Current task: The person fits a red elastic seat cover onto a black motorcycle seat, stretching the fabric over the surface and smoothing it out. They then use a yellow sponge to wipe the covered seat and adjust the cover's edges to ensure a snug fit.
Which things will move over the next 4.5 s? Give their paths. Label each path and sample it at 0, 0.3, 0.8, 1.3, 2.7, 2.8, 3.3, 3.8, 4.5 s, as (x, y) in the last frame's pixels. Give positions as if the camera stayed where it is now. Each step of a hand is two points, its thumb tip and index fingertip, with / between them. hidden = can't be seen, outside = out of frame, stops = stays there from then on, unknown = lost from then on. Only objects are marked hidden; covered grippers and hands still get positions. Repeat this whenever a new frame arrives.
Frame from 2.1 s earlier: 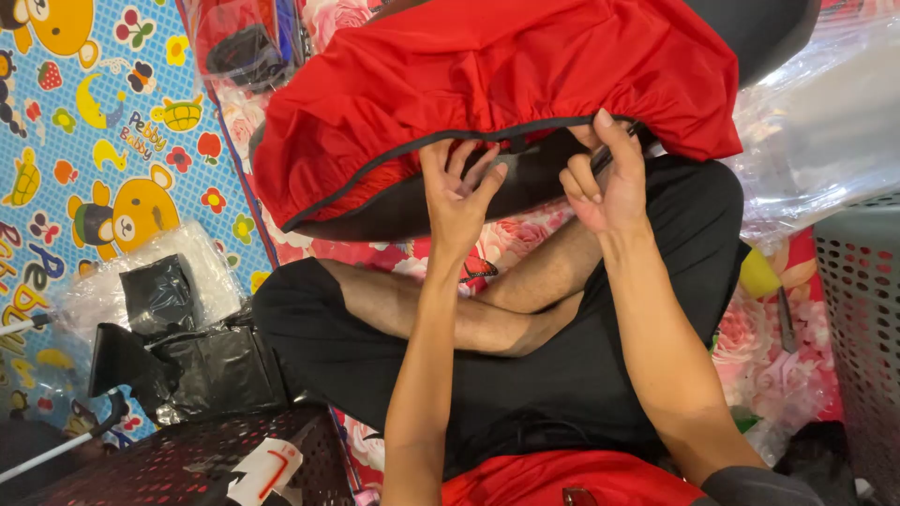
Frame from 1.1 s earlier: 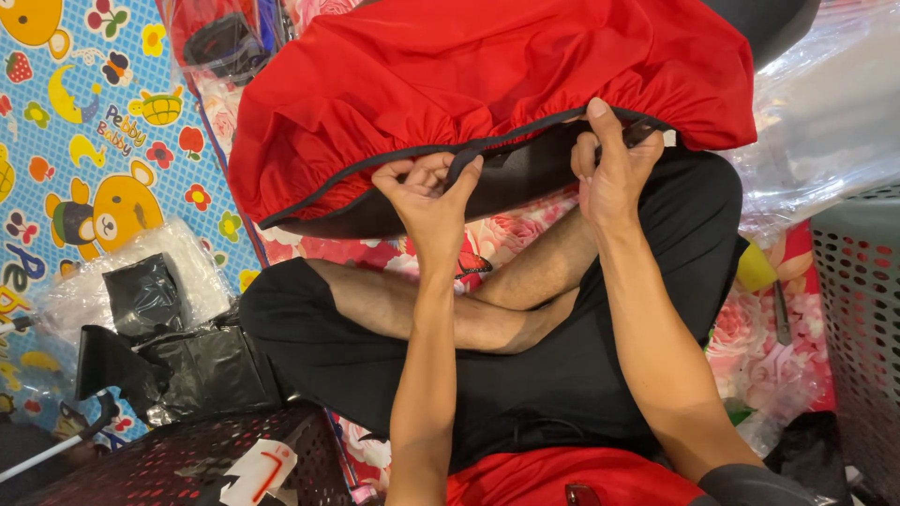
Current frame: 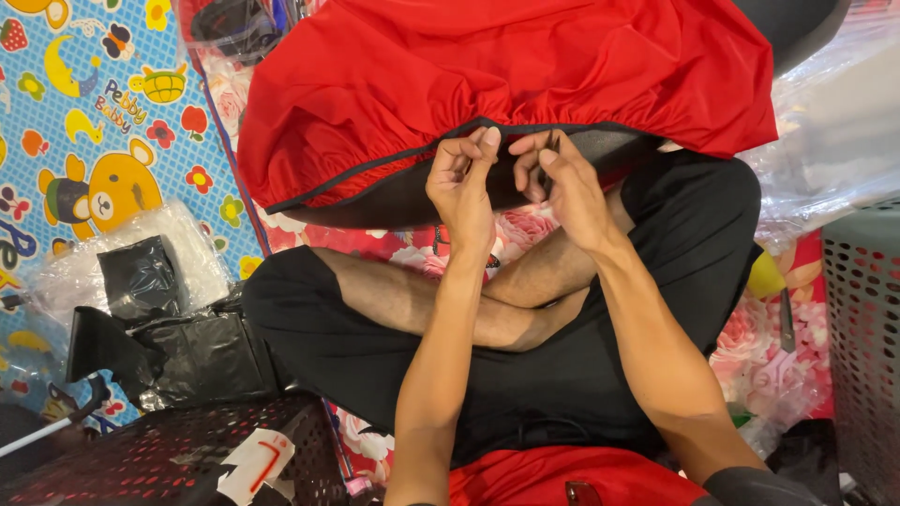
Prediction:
small black thread snips: (548, 166) (545, 167) (551, 148) (556, 154) (559, 151) (559, 150) (560, 151) (562, 151) (587, 147)
left hand: (494, 135)/(480, 157) (497, 137)/(480, 149) (502, 137)/(481, 151) (510, 142)/(485, 161) (512, 140)/(490, 161) (512, 142)/(489, 162) (515, 141)/(491, 162) (517, 141)/(492, 161) (494, 148)/(478, 161)
right hand: (542, 154)/(515, 145) (532, 164)/(512, 144) (523, 152)/(535, 121) (525, 146)/(529, 134) (534, 146)/(534, 131) (533, 147)/(533, 132) (532, 145)/(532, 132) (536, 144)/(536, 134) (554, 130)/(566, 117)

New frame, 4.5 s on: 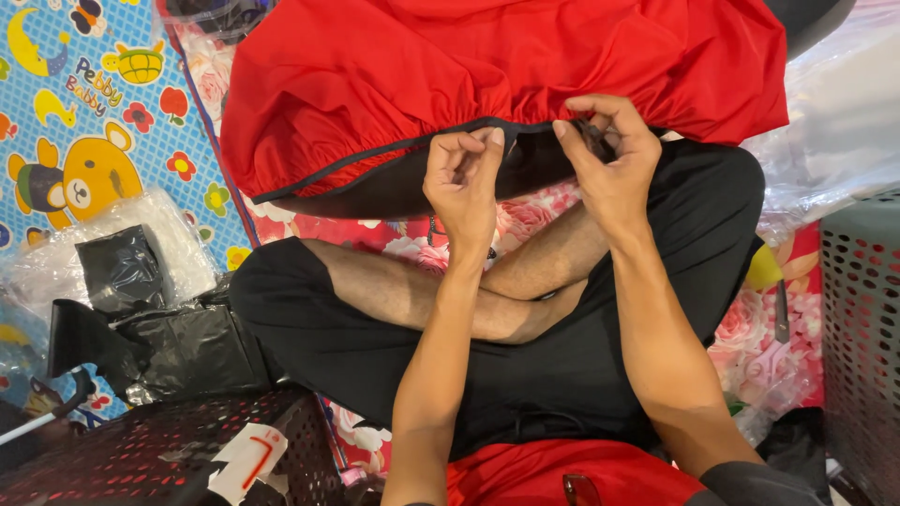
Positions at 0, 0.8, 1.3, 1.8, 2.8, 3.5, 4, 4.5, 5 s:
small black thread snips: (593, 138) (636, 123) (629, 116) (640, 125) (596, 160) (575, 150) (573, 154) (573, 150) (576, 143)
left hand: (495, 138)/(479, 151) (526, 116)/(542, 127) (488, 165)/(486, 162) (489, 118)/(525, 140) (529, 185)/(538, 157) (514, 145)/(524, 127) (507, 145)/(509, 169) (506, 150)/(511, 169) (512, 151)/(513, 168)
right hand: (558, 119)/(572, 105) (572, 109)/(588, 104) (573, 121)/(599, 120) (584, 104)/(603, 94) (553, 130)/(555, 121) (549, 138)/(538, 126) (544, 148)/(540, 152) (543, 143)/(538, 148) (545, 133)/(539, 130)

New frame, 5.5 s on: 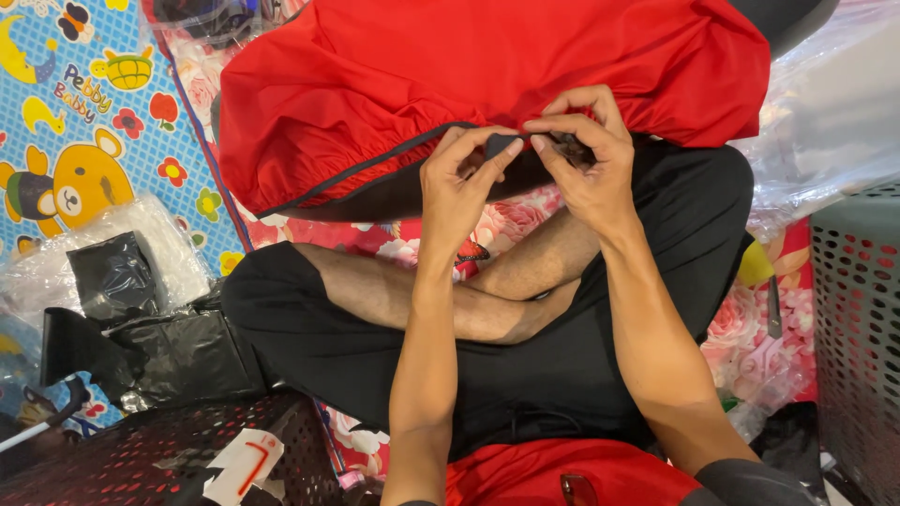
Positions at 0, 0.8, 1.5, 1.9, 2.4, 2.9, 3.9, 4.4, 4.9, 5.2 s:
red elastic seat cover: (492, 73) (463, 73) (435, 75) (416, 84) (394, 115) (391, 111) (546, 170) (438, 180) (449, 147) (448, 178)
small black thread snips: (570, 146) (620, 137) (667, 130) (627, 137) (660, 117) (633, 139) (579, 105) (548, 86) (618, 48) (585, 78)
left hand: (517, 148)/(515, 135) (369, 149)/(358, 136) (375, 173)/(345, 184) (523, 125)/(502, 99) (451, 153)/(438, 193) (441, 161)/(449, 148) (334, 190)/(336, 197) (344, 184)/(334, 163) (395, 129)/(393, 117) (343, 150)/(351, 172)
right hand: (532, 134)/(530, 119) (600, 120)/(620, 102) (647, 96)/(665, 113) (575, 110)/(599, 114) (610, 105)/(631, 140) (579, 141)/(587, 129) unknown

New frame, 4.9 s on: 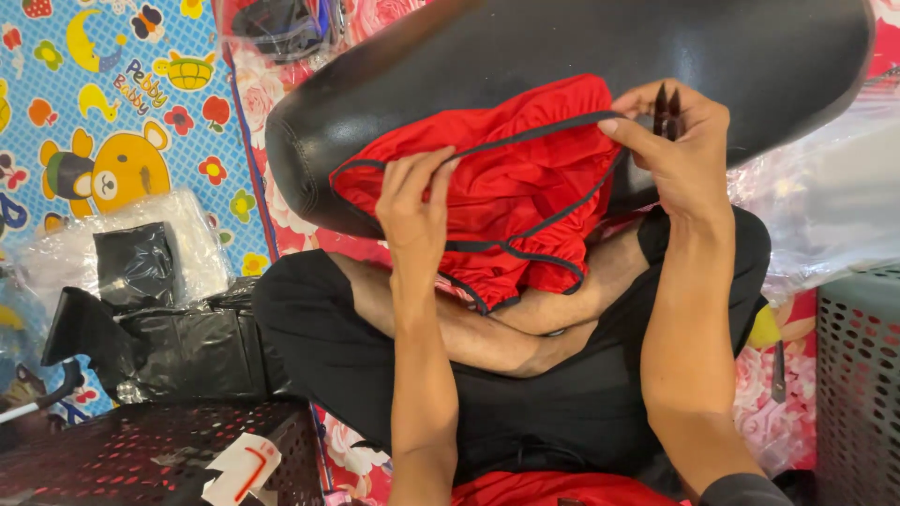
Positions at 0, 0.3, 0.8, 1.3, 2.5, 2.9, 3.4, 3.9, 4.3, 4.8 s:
red elastic seat cover: (499, 183) (493, 210) (491, 216) (490, 187) (472, 195) (439, 199) (476, 180) (492, 189) (488, 189) (501, 182)
small black thread snips: (667, 115) (633, 137) (638, 128) (635, 152) (541, 205) (510, 202) (650, 139) (633, 141) (655, 123) (635, 151)
left hand: (453, 161)/(454, 150) (399, 173)/(403, 195) (406, 187)/(411, 190) (359, 188)/(362, 180) (459, 183)/(462, 178) (290, 219)/(280, 228) (350, 198)/(334, 188) (352, 175)/(347, 213) (320, 179)/(322, 173) (412, 200)/(413, 189)
right hand: (598, 124)/(620, 106) (593, 144)/(599, 153) (596, 139)/(602, 145) (629, 128)/(627, 142) (505, 173)/(519, 174) (498, 186)/(506, 184) (595, 135)/(593, 135) (579, 153)/(581, 151) (597, 139)/(630, 159) (573, 159)/(579, 146)

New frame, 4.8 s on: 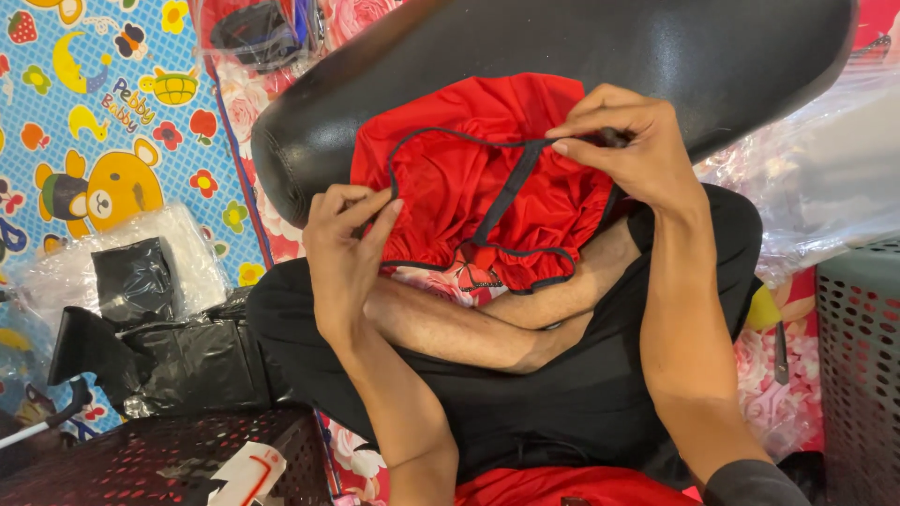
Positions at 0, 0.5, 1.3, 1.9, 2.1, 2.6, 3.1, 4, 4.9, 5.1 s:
red elastic seat cover: (478, 176) (445, 173) (445, 173) (447, 174) (442, 168) (445, 169) stops
small black thread snips: (610, 136) (575, 156) (567, 216) (558, 198) (559, 185) (549, 210) (548, 195) (543, 169) (542, 169) (548, 163)
left hand: (391, 199)/(391, 188) (285, 206)/(283, 191) (284, 224)/(295, 218) (335, 198)/(332, 225) (453, 183)/(453, 187) (516, 184)/(512, 168) (527, 203)/(512, 188) (481, 173)/(491, 188) (481, 172)/(489, 192) (486, 173)/(493, 174)
right hand: (550, 148)/(555, 135) (554, 125)/(561, 133) (573, 157)/(560, 189) (569, 142)/(556, 179) (562, 135)/(557, 171) (554, 154)/(545, 188) (539, 143)/(535, 155) (522, 180)/(515, 187) (522, 181)/(514, 190) (524, 176)/(512, 171)

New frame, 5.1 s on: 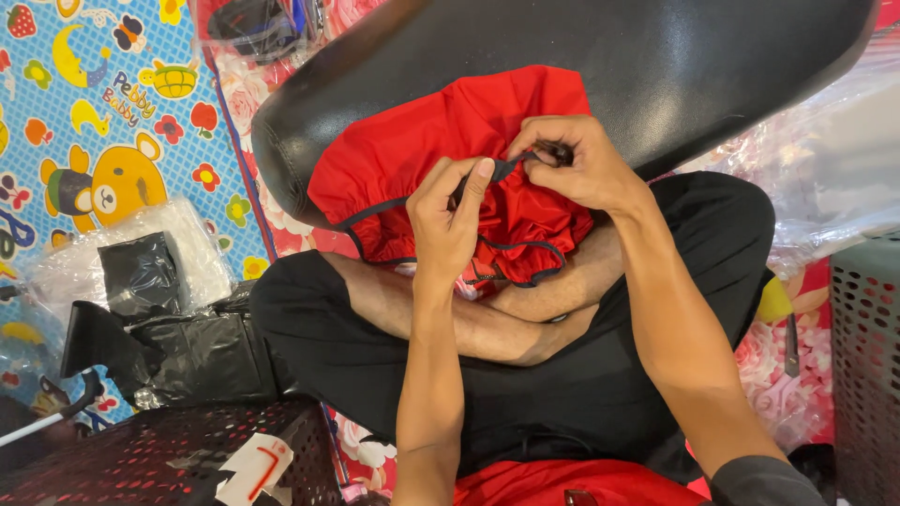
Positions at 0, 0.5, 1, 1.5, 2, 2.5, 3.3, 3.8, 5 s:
red elastic seat cover: (453, 157) (450, 155) (438, 154) (521, 137) (497, 152) (486, 150) (476, 173) (505, 130) (500, 140)
small black thread snips: (554, 152) (538, 170) (601, 160) (799, 51) (859, 209) hidden hidden hidden hidden
left hand: (489, 164)/(497, 164) (432, 164)/(423, 156) (311, 196)/(291, 194) (427, 182)/(434, 162) (410, 210)/(408, 224) (405, 282)/(346, 226) (302, 230)/(274, 219) (228, 235)/(252, 281) (138, 262)/(152, 220)
right hand: (528, 166)/(516, 161) (516, 144)/(527, 144) (571, 123)/(595, 129) (752, 57)/(778, 59) (844, 206)/(852, 187) (749, 289)/(751, 280) (696, 108)/(708, 90) outside outside

